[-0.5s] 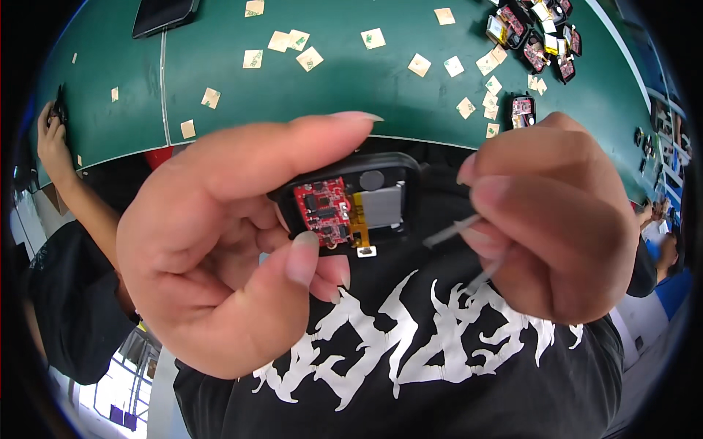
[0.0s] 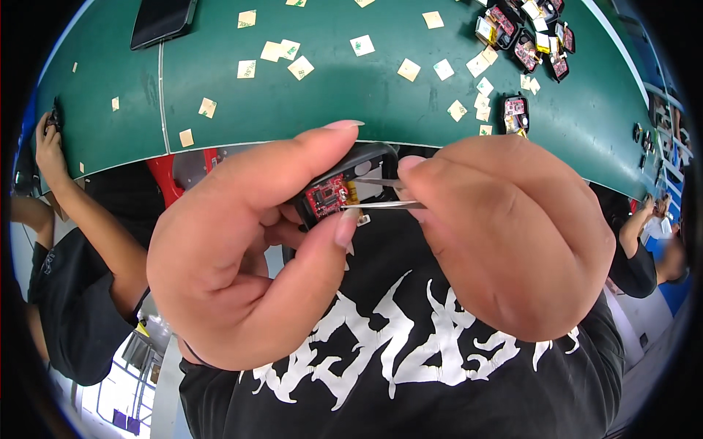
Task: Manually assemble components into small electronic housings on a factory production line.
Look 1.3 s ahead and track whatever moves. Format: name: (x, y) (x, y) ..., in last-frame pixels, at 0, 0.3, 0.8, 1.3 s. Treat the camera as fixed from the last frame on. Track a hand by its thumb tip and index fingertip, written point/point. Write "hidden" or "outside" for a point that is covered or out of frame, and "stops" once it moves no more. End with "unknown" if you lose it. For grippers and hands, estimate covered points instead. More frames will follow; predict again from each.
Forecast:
black housing with red circuit board: (346, 187) (344, 196) (343, 172) (335, 170)
metal tweezers: (406, 195) (406, 206) (390, 183) (421, 239)
left hand: (329, 222)/(325, 131) (342, 231)/(325, 150) (331, 188)/(333, 140) (290, 187)/(305, 108)
right hand: (429, 178)/(420, 151) (437, 205)/(423, 190) (429, 198)/(416, 169) (447, 219)/(438, 198)

